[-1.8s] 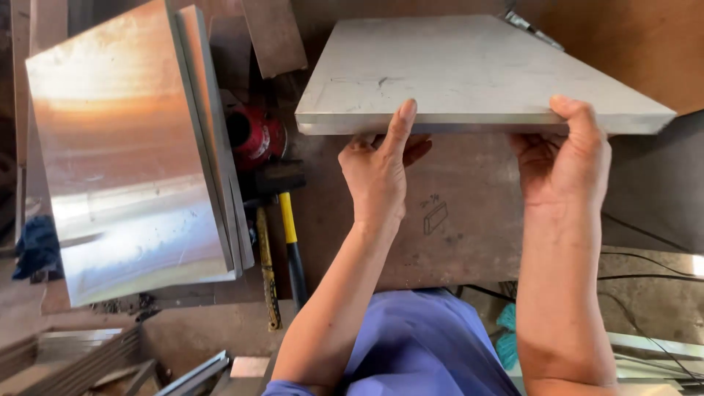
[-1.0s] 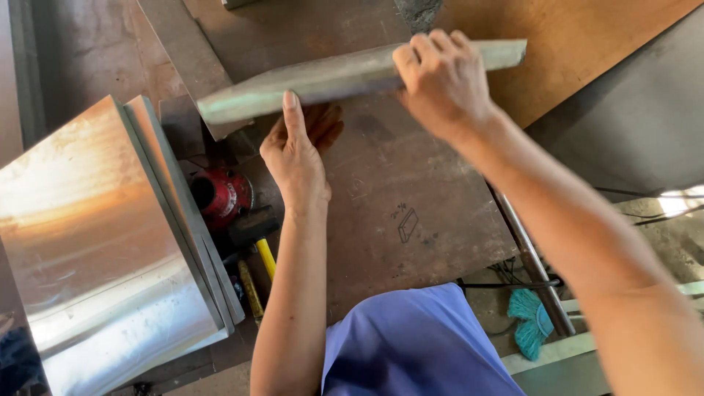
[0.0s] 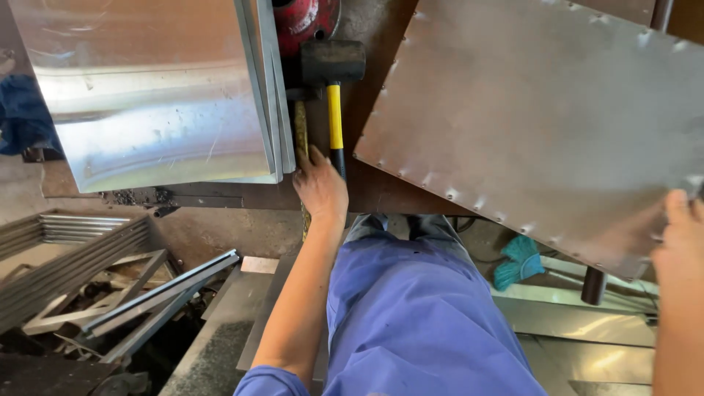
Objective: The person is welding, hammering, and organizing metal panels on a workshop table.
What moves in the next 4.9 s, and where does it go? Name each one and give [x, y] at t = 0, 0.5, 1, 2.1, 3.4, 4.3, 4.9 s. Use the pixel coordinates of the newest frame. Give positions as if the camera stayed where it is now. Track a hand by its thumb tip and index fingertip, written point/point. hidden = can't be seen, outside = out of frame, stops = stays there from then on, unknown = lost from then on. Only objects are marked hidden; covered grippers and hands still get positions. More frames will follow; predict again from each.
welded steel panel: [497, 76] [487, 118] [498, 152] [500, 133] [475, 154] hidden hidden
steel hammer with worn yellow handle: [303, 154] [318, 139] [339, 120] [595, 236] [626, 295] hidden hidden
left hand: [328, 164]/[311, 149] [319, 190]/[301, 183] [347, 214]/[333, 192] [380, 137]/[366, 102] [393, 158]/[368, 123] outside unknown

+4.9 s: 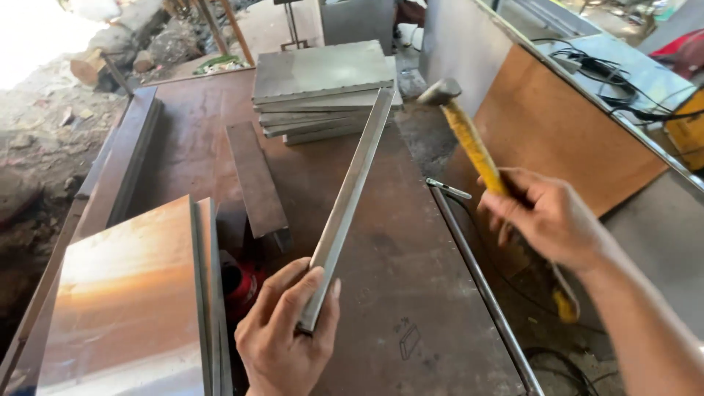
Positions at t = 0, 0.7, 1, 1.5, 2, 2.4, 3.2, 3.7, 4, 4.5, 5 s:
welded steel panel: [350, 209] [317, 192] [315, 180] [301, 187] [300, 185] [296, 187] [291, 189] [287, 197] [283, 192] [276, 196] [273, 190]
steel hammer with worn yellow handle: [492, 181] [430, 100] [437, 89] [435, 62] [431, 70] [431, 66] [412, 74] [407, 90] [399, 87] [387, 94] [374, 103]
left hand: [336, 288]/[318, 269] [290, 267]/[261, 277] [293, 256]/[267, 264] [287, 247]/[262, 255] [285, 246]/[260, 255] [283, 242]/[257, 254] [277, 240]/[255, 254] [275, 238]/[253, 253] [271, 237]/[251, 255] [265, 232]/[244, 251] [261, 229]/[241, 249]
right hand: [486, 201]/[481, 187] [423, 95]/[414, 68] [424, 110]/[409, 76] [424, 78]/[418, 48] [426, 71]/[422, 35] [418, 82]/[410, 51] [401, 94]/[388, 64] [392, 95]/[379, 59] [385, 108]/[370, 75] [376, 103]/[358, 68] [365, 116]/[345, 79]

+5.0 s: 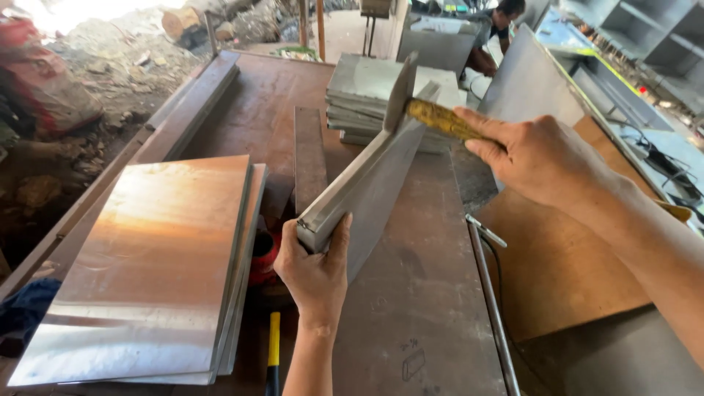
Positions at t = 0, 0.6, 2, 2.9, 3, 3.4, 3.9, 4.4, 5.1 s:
welded steel panel: [372, 185] [369, 192] [376, 212] [367, 205] [366, 202] [365, 202] [359, 193] [356, 194] [357, 200]
steel hammer with worn yellow handle: [484, 134] [466, 152] [472, 132] [452, 136] [462, 114] [440, 148] [432, 135] [424, 134] [435, 116]
left hand: [347, 217]/[323, 229] [319, 202]/[313, 221] [316, 209]/[310, 233] [309, 202]/[304, 226] [310, 203]/[303, 227] [307, 204]/[301, 228] [325, 196]/[305, 215] [332, 199]/[309, 215] [332, 203]/[310, 218]
right hand: [472, 143]/[463, 106] [456, 165]/[472, 155] [458, 136]/[473, 141] [443, 144]/[456, 142] [443, 144]/[456, 142] [439, 152]/[455, 154] [425, 156]/[441, 152] [425, 128]/[445, 120] [436, 134]/[446, 129]

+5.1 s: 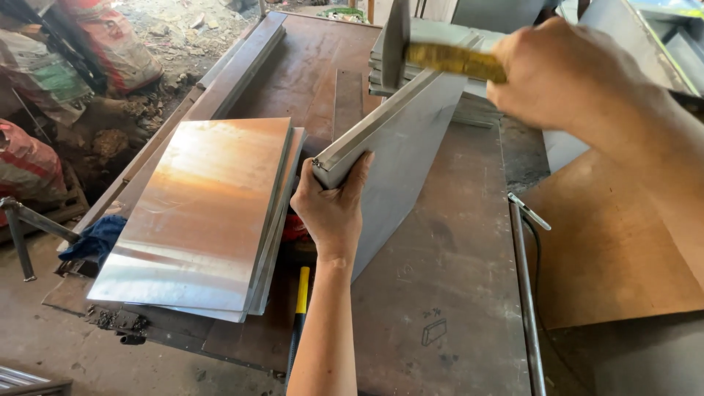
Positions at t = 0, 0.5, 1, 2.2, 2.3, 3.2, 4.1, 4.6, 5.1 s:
welded steel panel: [394, 154] [400, 155] [398, 171] [397, 168] [395, 174] [462, 122] [431, 177] [448, 129] [445, 137]
steel hammer with worn yellow handle: [500, 68] [478, 104] [484, 85] [454, 148] [461, 136] [631, 141] [520, 242] [606, 216] [673, 199]
left hand: [367, 153]/[344, 166] [368, 158]/[347, 169] [369, 166]/[346, 180] [368, 169]/[345, 180] [369, 170]/[346, 178] [443, 143]/[411, 144] [485, 131]/[460, 104] [461, 153]/[439, 130] [456, 171]/[430, 145]
right hand: [497, 90]/[512, 85] [477, 107]/[493, 103] [467, 109]/[488, 108] [455, 149]/[464, 145] [455, 152]/[466, 146] [562, 109]/[576, 112] [498, 208]/[500, 221] [588, 224]/[577, 213] [613, 275]/[611, 210]

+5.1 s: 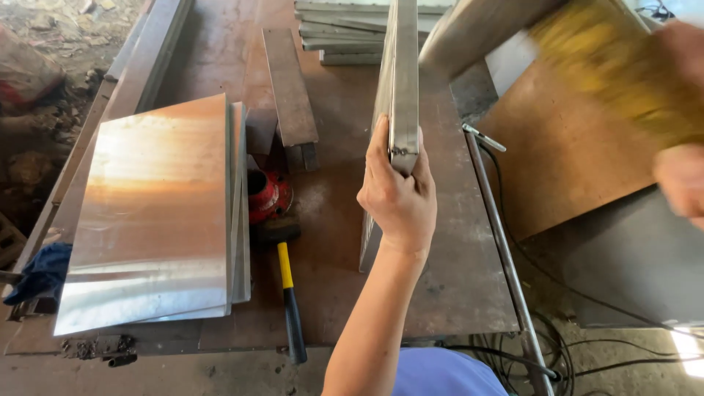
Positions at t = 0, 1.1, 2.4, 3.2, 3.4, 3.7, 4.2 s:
welded steel panel: [394, 105] [385, 126] [376, 120] [371, 113] [370, 110] stops
steel hammer with worn yellow handle: [644, 93] [562, 178] [550, 119] [522, 78] [502, 84] [500, 71] [521, 4]
left hand: [417, 137]/[381, 120] [415, 160]/[379, 133] [414, 148]/[374, 127] [415, 154]/[377, 127] [412, 152]/[374, 126] [410, 152]/[374, 129] [407, 149]/[368, 126]
right hand: [604, 189]/[584, 125] [539, 206]/[513, 143] [526, 145]/[492, 94] [511, 85]/[497, 29] [495, 77]/[482, 14] [493, 67]/[478, 10] [478, 44]/outside

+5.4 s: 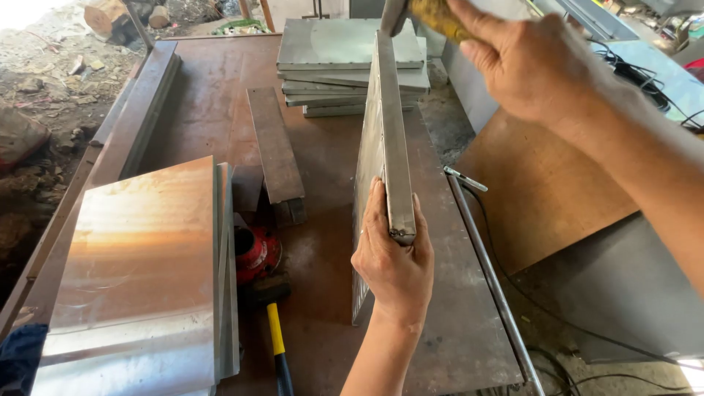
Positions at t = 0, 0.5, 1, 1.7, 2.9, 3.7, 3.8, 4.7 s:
welded steel panel: [383, 163] [386, 162] [385, 157] [386, 145] [384, 145] [422, 206] [432, 202] [520, 227]
steel hammer with worn yellow handle: [484, 46] [467, 48] [451, 52] [441, 1] outside [525, 304] [544, 323] [674, 289]
left hand: [413, 202]/[379, 182] [413, 199]/[379, 180] [413, 197]/[378, 178] [413, 194]/[378, 174] [409, 196]/[373, 175] [319, 191]/[309, 174] [323, 166]/[317, 155] [551, 155]/[531, 167]
right hand: [456, 71]/[444, 33] [449, 56]/[438, 22] [436, 46]/[426, 14] [425, 12]/outside [421, 22]/outside [516, 276]/[520, 254] [531, 298]/[536, 272] [648, 286]/[683, 253]

